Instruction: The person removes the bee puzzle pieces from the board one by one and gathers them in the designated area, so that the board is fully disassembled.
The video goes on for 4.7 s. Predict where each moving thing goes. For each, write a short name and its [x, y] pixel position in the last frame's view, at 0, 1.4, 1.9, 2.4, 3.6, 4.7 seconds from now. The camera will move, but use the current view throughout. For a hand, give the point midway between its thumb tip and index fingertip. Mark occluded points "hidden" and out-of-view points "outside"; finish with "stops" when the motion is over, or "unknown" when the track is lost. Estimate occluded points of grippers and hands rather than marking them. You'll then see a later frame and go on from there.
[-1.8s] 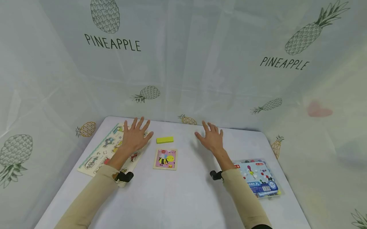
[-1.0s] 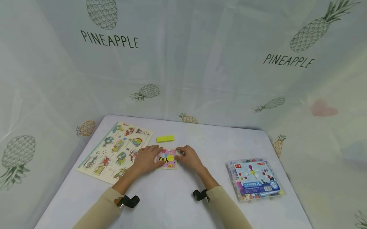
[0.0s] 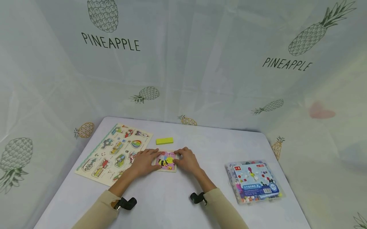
right hand: [174, 159] [174, 158] [175, 157] [176, 156] [185, 148] [178, 155]

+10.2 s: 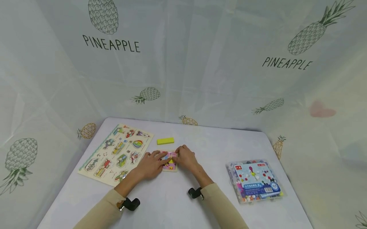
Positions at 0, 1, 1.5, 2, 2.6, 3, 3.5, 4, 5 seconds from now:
pink corner jigsaw piece with yellow tab: [173, 155] [173, 154] [173, 154] [174, 154] [183, 152] [198, 154] [202, 154] stops
right hand: [175, 158] [175, 157] [175, 156] [175, 156] [186, 151] [201, 152] [205, 152] [203, 155] [204, 156]

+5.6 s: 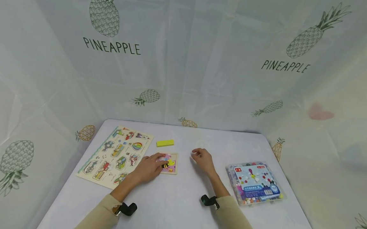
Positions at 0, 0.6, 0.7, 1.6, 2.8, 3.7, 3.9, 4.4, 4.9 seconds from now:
pink edge jigsaw piece with red spot: [168, 156] [168, 156] [168, 156] [168, 156] [194, 155] stops
right hand: [193, 155] [172, 160] [172, 161] [172, 159] [199, 155] [200, 157] [199, 157] [198, 156] [176, 160]

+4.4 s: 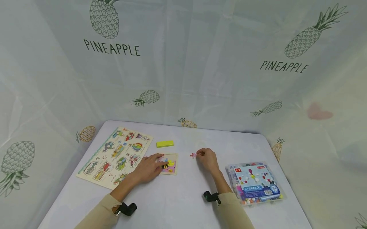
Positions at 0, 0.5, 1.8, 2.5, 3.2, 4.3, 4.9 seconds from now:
pink corner jigsaw piece with blue wing tip: [162, 157] [162, 157] [161, 157] [161, 157] [161, 157] [186, 154] [187, 154]
right hand: [198, 157] [176, 160] [163, 162] [163, 161] [163, 160] [189, 156] [190, 155]

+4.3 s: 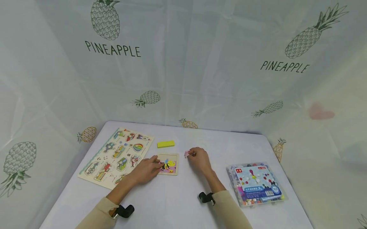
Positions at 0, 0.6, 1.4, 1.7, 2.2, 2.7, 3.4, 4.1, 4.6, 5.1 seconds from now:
right hand: [190, 157] [190, 155] [190, 157] [191, 157] [186, 159] [175, 166] [175, 165] [175, 165] [174, 165] [178, 163]

